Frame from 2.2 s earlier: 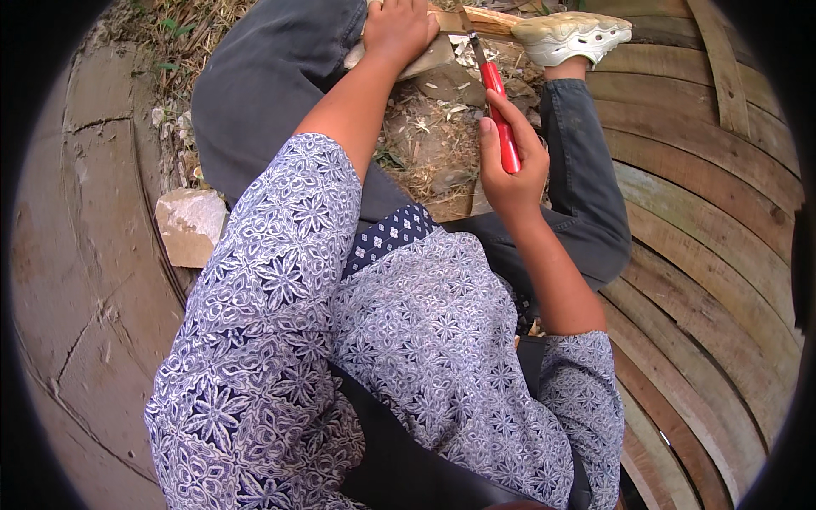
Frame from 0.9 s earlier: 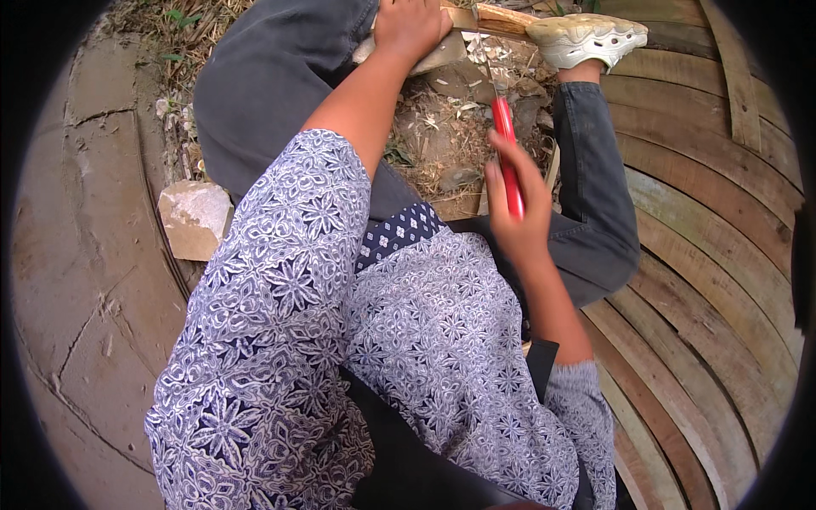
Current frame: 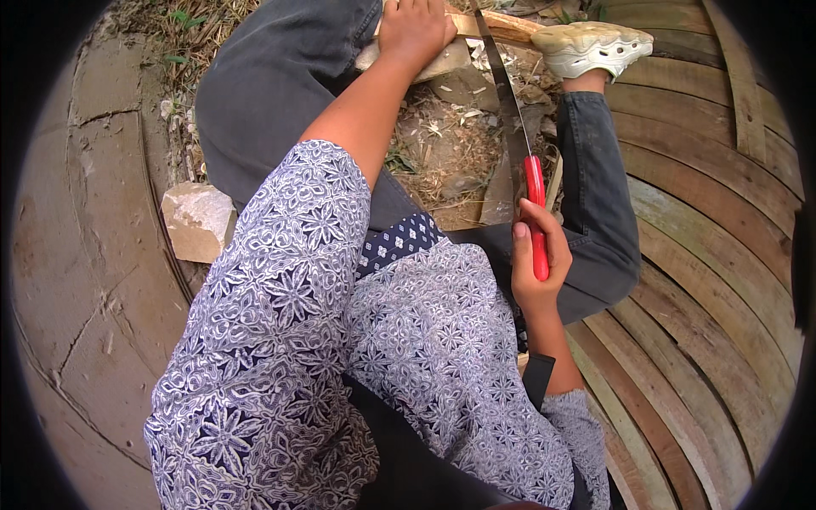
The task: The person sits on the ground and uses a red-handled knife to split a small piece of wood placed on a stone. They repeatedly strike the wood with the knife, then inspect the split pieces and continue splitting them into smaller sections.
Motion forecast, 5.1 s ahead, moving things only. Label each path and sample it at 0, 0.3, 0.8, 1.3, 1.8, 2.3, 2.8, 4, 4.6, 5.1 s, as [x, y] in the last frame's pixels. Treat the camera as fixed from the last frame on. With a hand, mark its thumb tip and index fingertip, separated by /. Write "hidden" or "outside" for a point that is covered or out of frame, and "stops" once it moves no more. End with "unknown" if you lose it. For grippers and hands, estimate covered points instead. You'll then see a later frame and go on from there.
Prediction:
red-handled hand saw: [528, 156] [499, 37] [482, 58] [479, 49] [498, 51] [502, 54] [505, 47] [523, 151] [513, 74] [509, 38]
long pale wood strip: [464, 25] [469, 24] [526, 32] [526, 32] [526, 32] [484, 23] [481, 23] [479, 20] [486, 20] [485, 24]
short brown wood piece: [515, 25] [515, 25] [538, 4] outside [205, 68] hidden hidden hidden hidden hidden
left hand: [442, 21]/[428, 11] [444, 21]/[429, 8] [509, 29]/[505, 18] outside [202, 90]/[188, 95] [447, 1]/outside [449, 6]/[437, 6] [454, 1]/[440, 3] [459, 6]/[443, 3] [462, 9]/[449, 7]
right hand: [515, 225]/[520, 201] [491, 82]/[493, 61] [467, 110]/[470, 84] [461, 111]/[466, 85] [480, 111]/[485, 86] [491, 112]/[493, 89] [495, 105]/[495, 83] [511, 223]/[514, 204] [507, 137]/[507, 117] [504, 86]/[502, 67]

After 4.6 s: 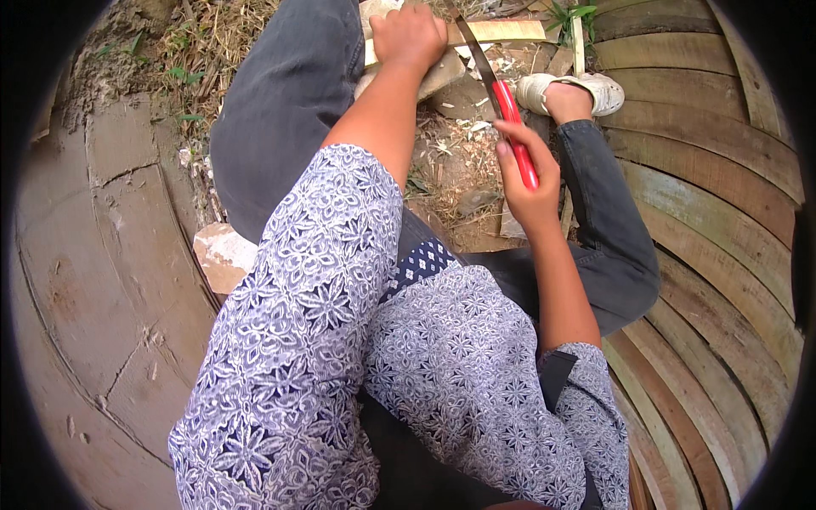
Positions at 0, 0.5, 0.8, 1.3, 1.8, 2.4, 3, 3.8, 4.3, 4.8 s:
red-handled hand saw: [496, 83] [480, 48] [487, 69] [511, 165] [516, 165] [491, 86] [533, 175] [471, 51] [529, 176] [470, 51]
right hand: [501, 149]/[498, 128] [485, 99]/[479, 80] [488, 131]/[484, 112] [510, 248]/[508, 224] [512, 249]/[513, 222] [499, 150]/[495, 129] [534, 251]/[534, 232] [474, 109]/[472, 91] [527, 253]/[525, 238] [466, 108]/[463, 95]

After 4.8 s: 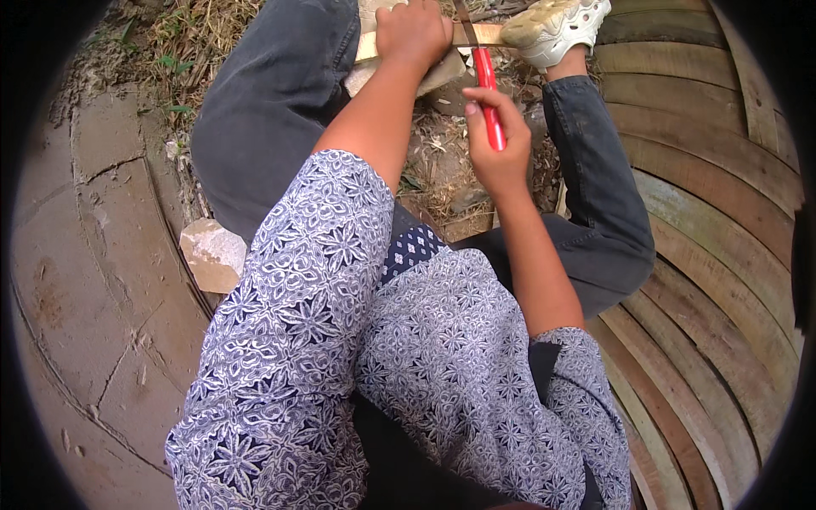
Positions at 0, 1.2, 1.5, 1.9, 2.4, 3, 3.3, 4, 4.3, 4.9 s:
red-handled hand saw: [478, 50] [482, 48] [494, 56] [531, 113] [487, 74] [537, 184] [495, 52] [524, 169] [486, 52] [520, 163]
right hand: [469, 108]/[468, 95] [480, 111]/[478, 98] [501, 125]/[498, 109] [545, 186]/[541, 173] [483, 139]/[483, 126] [537, 263]/[537, 252] [510, 106]/[504, 94] [521, 243]/[522, 230] [495, 109]/[490, 99] [515, 236]/[516, 225]

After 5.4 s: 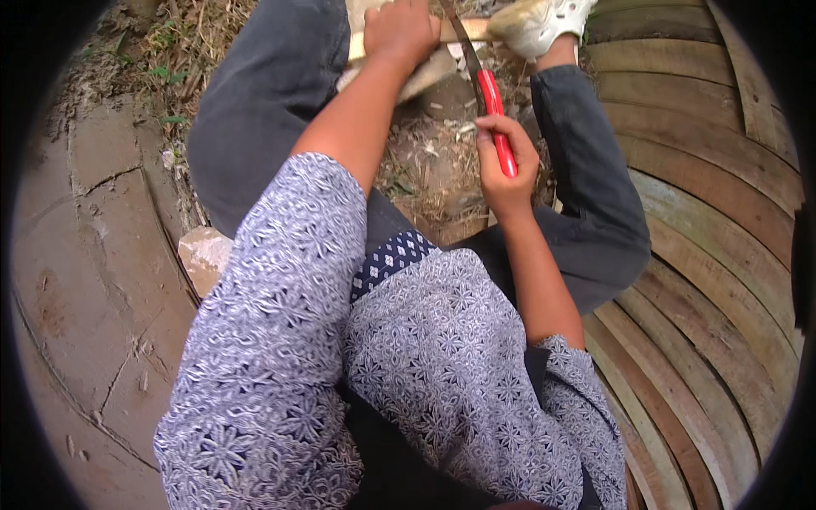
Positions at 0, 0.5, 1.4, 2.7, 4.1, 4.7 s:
red-handled hand saw: [481, 71] [473, 71] [479, 125] [476, 70] [577, 124] [512, 93]
right hand: [484, 132]/[481, 122] [476, 139]/[474, 127] [470, 201]/[467, 183] [473, 128]/[491, 95] [587, 206]/[606, 173] [527, 155]/[540, 124]

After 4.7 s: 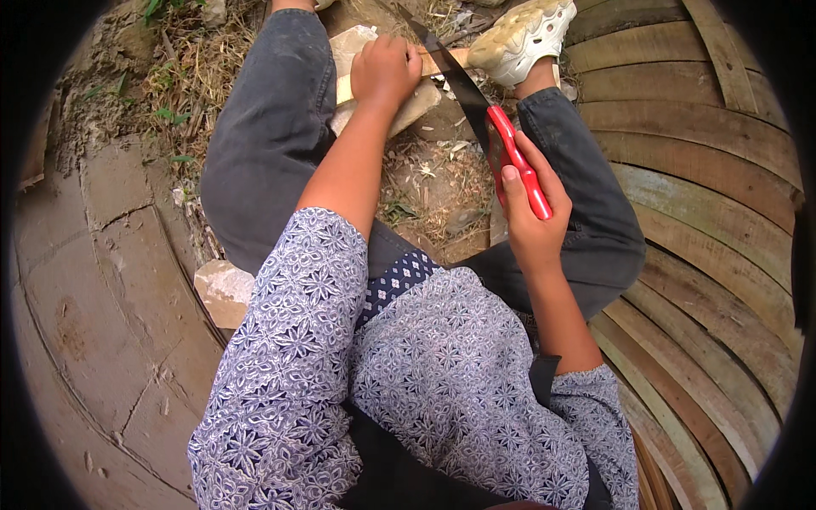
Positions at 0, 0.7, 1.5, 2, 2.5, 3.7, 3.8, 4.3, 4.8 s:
red-handled hand saw: [488, 110] [482, 111] [474, 94] [459, 108] [460, 73] [468, 87] [470, 85] [467, 86] [469, 71]
left hand: [412, 49]/[402, 54] [412, 48]/[402, 50] [413, 50]/[401, 52] [419, 52]/[405, 48] [414, 43]/[401, 40] [414, 41]/[397, 49] [417, 41]/[399, 52] [409, 33]/[391, 48] [410, 30]/[388, 49]
right hand: [509, 167]/[518, 136] [500, 174]/[510, 137] [494, 140]/[498, 114] [460, 169]/[467, 140] [464, 123]/[469, 94] [480, 138]/[481, 116] [480, 140]/[481, 118] [478, 140]/[478, 120] [479, 124]/[478, 104]

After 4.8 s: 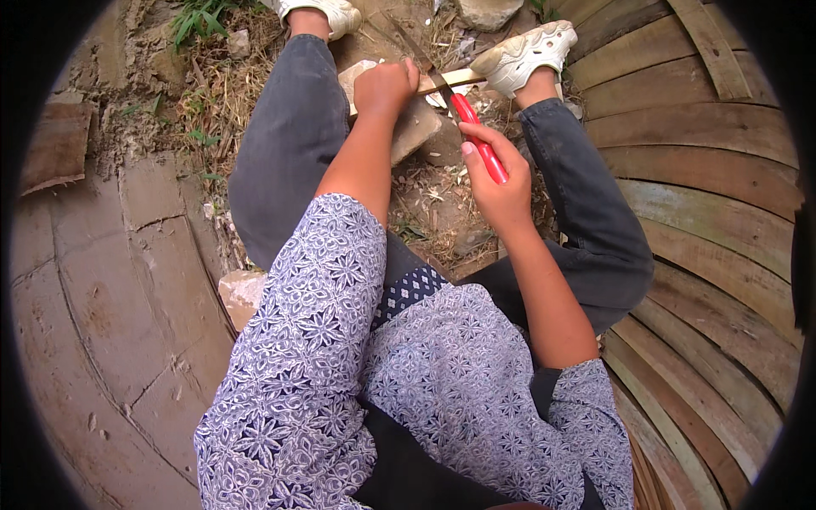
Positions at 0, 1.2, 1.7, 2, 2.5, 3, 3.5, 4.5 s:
red-handled hand saw: [454, 97] [459, 94] [456, 102] [457, 102] [487, 148] [471, 151] [444, 70] [491, 150]
right hand: [467, 146]/[465, 127] [470, 142]/[468, 124] [468, 153]/[466, 134] [469, 163]/[466, 143] [506, 212]/[503, 193] [484, 214]/[484, 196] [459, 100]/[458, 89] [506, 209]/[504, 195]

